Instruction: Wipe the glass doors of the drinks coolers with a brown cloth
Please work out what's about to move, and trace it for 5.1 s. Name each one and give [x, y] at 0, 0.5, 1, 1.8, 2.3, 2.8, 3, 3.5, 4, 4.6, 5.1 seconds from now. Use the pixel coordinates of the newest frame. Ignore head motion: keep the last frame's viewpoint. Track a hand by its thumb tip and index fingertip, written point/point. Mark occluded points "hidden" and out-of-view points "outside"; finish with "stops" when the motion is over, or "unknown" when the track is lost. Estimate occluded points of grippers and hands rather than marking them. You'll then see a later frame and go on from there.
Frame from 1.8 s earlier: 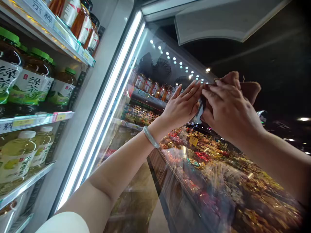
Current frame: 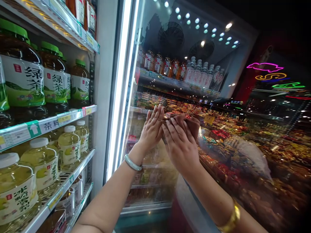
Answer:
brown cloth: [185, 125] [188, 147] [204, 167] [221, 181] [277, 219] outside outside outside [212, 222] [193, 212] [175, 202]
glass door of the white drinks cooler: [209, 129] [210, 131] [210, 130] [214, 136] [213, 132] [213, 138] [209, 141] [208, 142] [207, 143] [205, 133] [198, 136]
left hand: [164, 125]/[164, 109] [158, 140]/[158, 126] [165, 160]/[165, 145] [192, 194]/[194, 174] outside/[236, 207] outside/[241, 228] outside/[228, 224] [199, 225]/[207, 207] [182, 214]/[188, 199] [164, 196]/[170, 182] [151, 191]/[155, 177]
right hand: [168, 138]/[162, 123] [171, 155]/[165, 140] [184, 178]/[178, 161] [200, 197]/[193, 178] [242, 226]/[239, 205] outside outside outside [190, 227]/[186, 211] [180, 222]/[173, 203] [165, 214]/[160, 196]

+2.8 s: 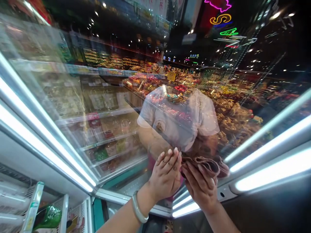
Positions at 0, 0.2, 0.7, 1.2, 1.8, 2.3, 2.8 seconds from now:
brown cloth: [207, 166] [213, 159] [205, 161] [165, 159] [150, 161] [135, 160] [140, 165]
glass door of the white drinks cooler: [160, 87] [157, 91] [157, 93] [157, 95] [153, 84] [148, 91] [149, 92]
left hand: [175, 173]/[181, 156] [168, 175]/[172, 158] [155, 166]/[158, 153] [142, 165]/[143, 154] [124, 161]/[123, 148] [110, 163]/[107, 150] [110, 167]/[106, 155]
right hand: [187, 175]/[183, 168] [190, 166]/[194, 160] [187, 166]/[190, 158] [149, 171]/[143, 163] [140, 172]/[131, 163] [127, 173]/[118, 163] [134, 177]/[123, 169]

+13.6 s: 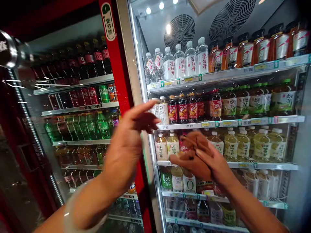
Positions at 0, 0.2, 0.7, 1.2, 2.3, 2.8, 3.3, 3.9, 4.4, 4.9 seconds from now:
brown cloth: [193, 155] [172, 115] [164, 128] [158, 130] [173, 109] [188, 106] [198, 101] [212, 88] [232, 86] [246, 82]
left hand: [149, 134]/[158, 107] [171, 136]/[159, 110] [167, 133]/[159, 122] [160, 119]/[157, 117] [167, 115]/[164, 101] [172, 108]/[172, 93] [184, 105]/[185, 89] [202, 98]/[201, 82] [220, 96]/[220, 79] [239, 92]/[240, 74]
right hand: [192, 143]/[191, 130] [173, 117]/[173, 106] [166, 114]/[160, 107] [161, 121]/[166, 101] [172, 118]/[168, 110] [184, 114]/[182, 108] [195, 107]/[196, 104] [211, 92]/[210, 78] [230, 88]/[230, 75] [246, 85]/[247, 72]

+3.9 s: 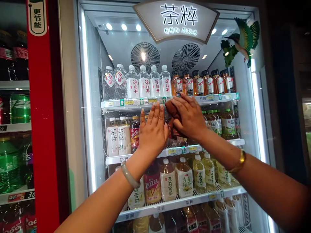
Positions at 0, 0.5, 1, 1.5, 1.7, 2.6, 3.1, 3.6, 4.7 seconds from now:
brown cloth: [174, 115] [192, 114] [203, 111] [216, 109] [224, 119] [248, 114] [251, 108] [235, 97] [191, 83]
left hand: [165, 125]/[162, 108] [183, 124]/[181, 106] [199, 121]/[197, 103] [212, 117]/[211, 99] [219, 122]/[219, 105] [244, 112]/[245, 98] [245, 104]/[247, 90] [227, 94]/[228, 79] [173, 89]/[175, 73]
right hand: [174, 120]/[171, 104] [191, 116]/[189, 103] [203, 114]/[203, 102] [218, 110]/[215, 99] [226, 119]/[223, 110] [249, 112]/[247, 101] [253, 103]/[251, 93] [236, 92]/[235, 80] [190, 80]/[188, 70]

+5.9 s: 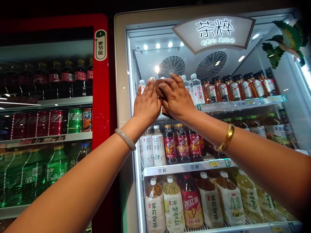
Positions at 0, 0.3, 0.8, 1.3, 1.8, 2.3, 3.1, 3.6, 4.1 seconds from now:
brown cloth: [164, 94] [163, 91] [150, 91] [148, 105] [145, 126] [147, 146] [166, 161] [175, 170] [169, 178]
left hand: [159, 98]/[158, 82] [152, 99]/[152, 83] [142, 106]/[142, 89] [142, 119]/[139, 102] [143, 136]/[140, 118] [144, 152]/[141, 132] [155, 174]/[151, 156] [157, 185]/[155, 166] [158, 188]/[155, 169]
right hand: [164, 96]/[162, 86] [158, 88]/[157, 79] [147, 96]/[145, 86] [148, 112]/[145, 103] [146, 133]/[142, 123] [149, 155]/[143, 146] [165, 172]/[162, 162] [179, 184]/[170, 173] [175, 192]/[170, 180]

